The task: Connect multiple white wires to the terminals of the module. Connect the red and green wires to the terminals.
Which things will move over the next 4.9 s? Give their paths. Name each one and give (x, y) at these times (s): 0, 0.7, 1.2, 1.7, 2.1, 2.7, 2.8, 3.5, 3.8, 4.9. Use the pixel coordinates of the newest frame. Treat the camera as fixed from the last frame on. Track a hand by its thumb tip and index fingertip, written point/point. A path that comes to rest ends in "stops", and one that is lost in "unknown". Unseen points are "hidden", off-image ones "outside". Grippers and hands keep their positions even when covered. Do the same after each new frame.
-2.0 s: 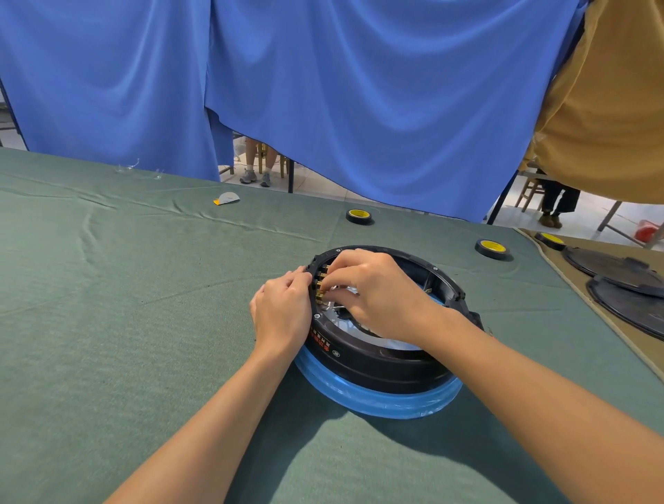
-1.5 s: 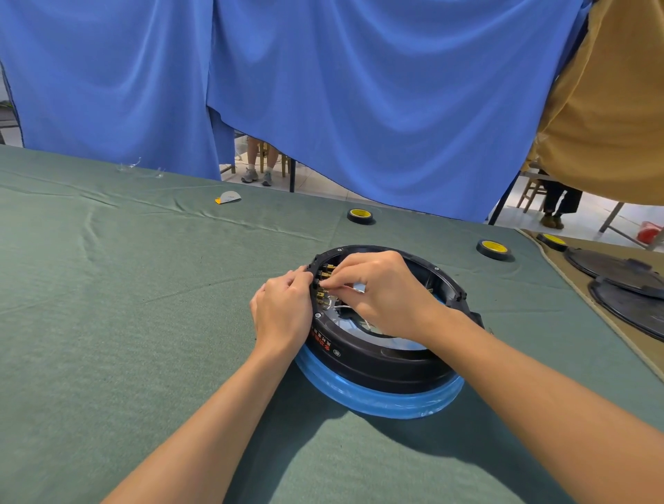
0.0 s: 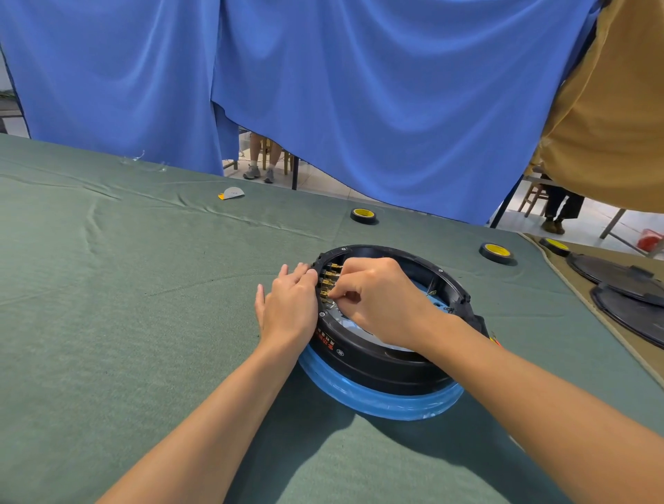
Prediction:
round black and blue appliance base: (386, 333) (386, 333) (386, 333) (386, 333) (386, 333) (387, 332) (385, 332) (362, 339) (358, 338) (372, 351)
short red wire: hidden hidden hidden hidden hidden hidden hidden (517, 383) (517, 383) (464, 247)
left hand: (307, 270)/(306, 260) (306, 281)/(298, 261) (314, 279)/(302, 260) (310, 278)/(309, 260) (316, 277)/(313, 262) (402, 271)/(405, 258) (419, 282)/(418, 268) (424, 296)/(424, 262) (410, 296)/(424, 259) (429, 269)/(435, 266)
right hand: (337, 298)/(329, 298) (332, 296)/(326, 299) (340, 270)/(338, 270) (336, 278)/(331, 283) (341, 276)/(332, 283) (453, 290)/(449, 303) (450, 286)/(444, 297) (481, 295)/(473, 298) (484, 329)/(489, 332) (531, 227)/(531, 223)

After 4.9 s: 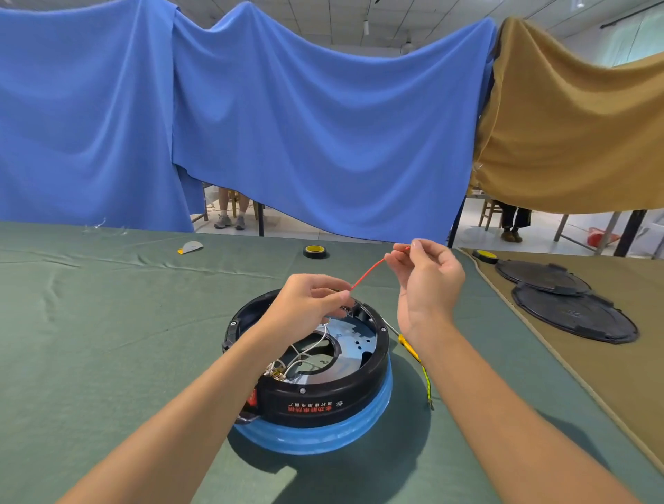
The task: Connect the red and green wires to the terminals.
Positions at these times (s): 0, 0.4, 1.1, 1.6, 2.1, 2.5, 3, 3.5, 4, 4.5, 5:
short red wire: (370, 269) (324, 297) (332, 296) hidden hidden hidden hidden hidden hidden hidden hidden
left hand: (344, 291)/(351, 288) (314, 272)/(309, 270) (331, 289)/(334, 289) (332, 316)/(336, 316) (336, 313)/(341, 315) (336, 313)/(339, 315) (336, 311)/(340, 312) (336, 311)/(341, 312) (334, 313)/(338, 311) (339, 313)/(337, 311) (342, 311)/(338, 312)
right hand: (415, 247)/(412, 244) (346, 300)/(341, 303) (376, 288)/(367, 290) (361, 286)/(356, 288) (362, 298)/(352, 292) (362, 297)/(353, 294) (362, 298)/(352, 295) (362, 298)/(354, 295) (361, 299)/(353, 296) (361, 298)/(353, 294) (379, 292)/(373, 291)

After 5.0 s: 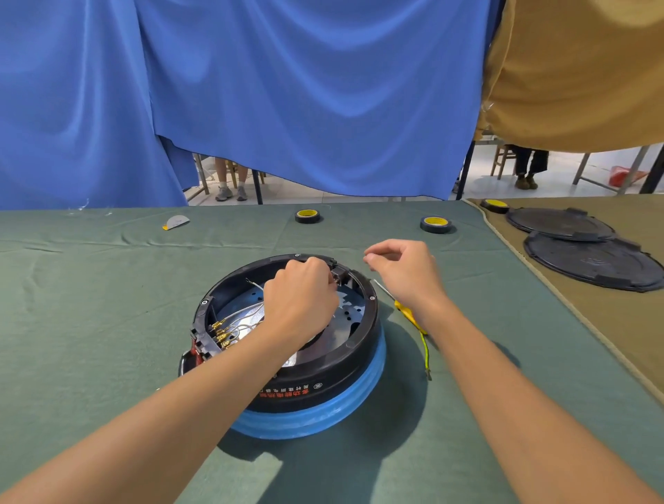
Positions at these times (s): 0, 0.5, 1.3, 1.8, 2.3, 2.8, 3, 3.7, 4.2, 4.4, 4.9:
short green and yellow wire: (425, 348) (425, 348) (425, 360) (387, 278) (344, 254) (339, 250) (329, 256) hidden hidden hidden hidden
left hand: (329, 279)/(325, 280) (319, 269)/(314, 267) (339, 257)/(334, 269) (359, 270)/(375, 268) (325, 266)/(331, 271) (342, 245)/(342, 237) (322, 248)/(326, 254) (318, 273)/(321, 278) stops
right hand: (369, 256)/(362, 255) (413, 338)/(425, 329) (419, 346)/(432, 339) (378, 274)/(397, 269) (366, 249)/(363, 250) (348, 244)/(345, 244) (343, 247)/(335, 247) (350, 266)/(338, 261) stops

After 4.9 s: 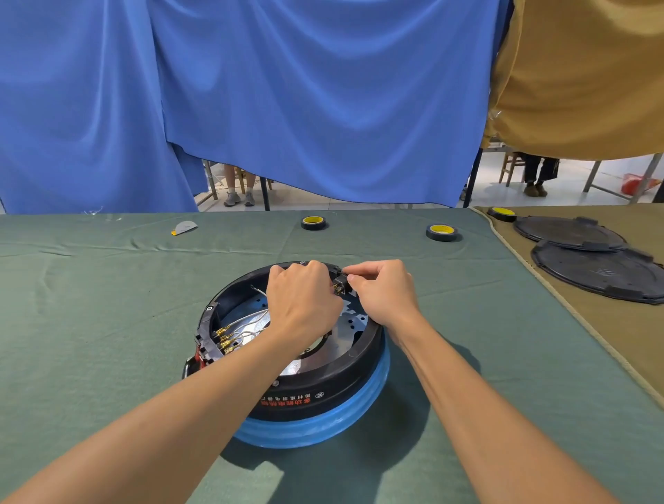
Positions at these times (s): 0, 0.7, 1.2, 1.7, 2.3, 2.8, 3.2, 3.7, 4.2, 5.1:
white wire with brass connector: hidden hidden (308, 304) (315, 312) (315, 292) (312, 291) (321, 303) (322, 302) (322, 305) (312, 311)
left hand: (325, 283)/(325, 286) (326, 281)/(328, 287) (283, 280)/(283, 274) (303, 283)/(299, 292) (314, 279)/(310, 284) (305, 275)/(308, 271) (325, 294)/(328, 289) (322, 287)/(330, 288) (314, 290)/(331, 297) (329, 286)/(323, 291)

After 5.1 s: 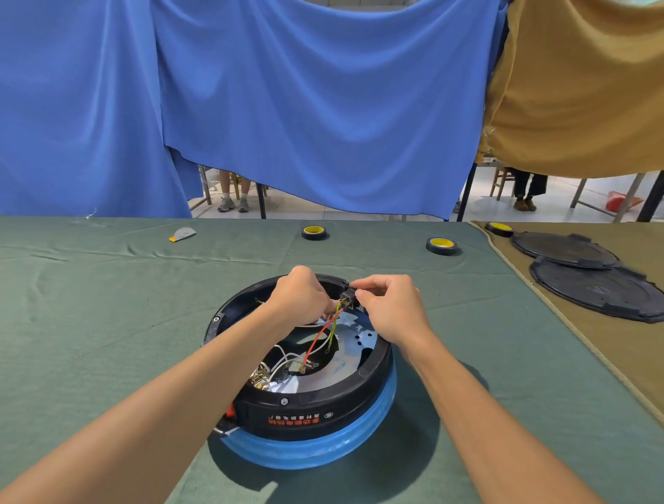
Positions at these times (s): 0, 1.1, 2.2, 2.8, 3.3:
round black and blue appliance base: (301, 370) (314, 355) (319, 328) (320, 304) (317, 300)
white wire with brass connector: (317, 323) (336, 316) (310, 270) stops
left hand: (335, 299)/(328, 304) (346, 291)/(351, 296) (329, 255)/(322, 278) (273, 275)/(266, 277) (293, 286)/(253, 266)
right hand: (361, 289)/(349, 284) (369, 294)/(360, 287) (391, 288)/(379, 277) (329, 320)/(390, 272) (415, 317)/(422, 309)

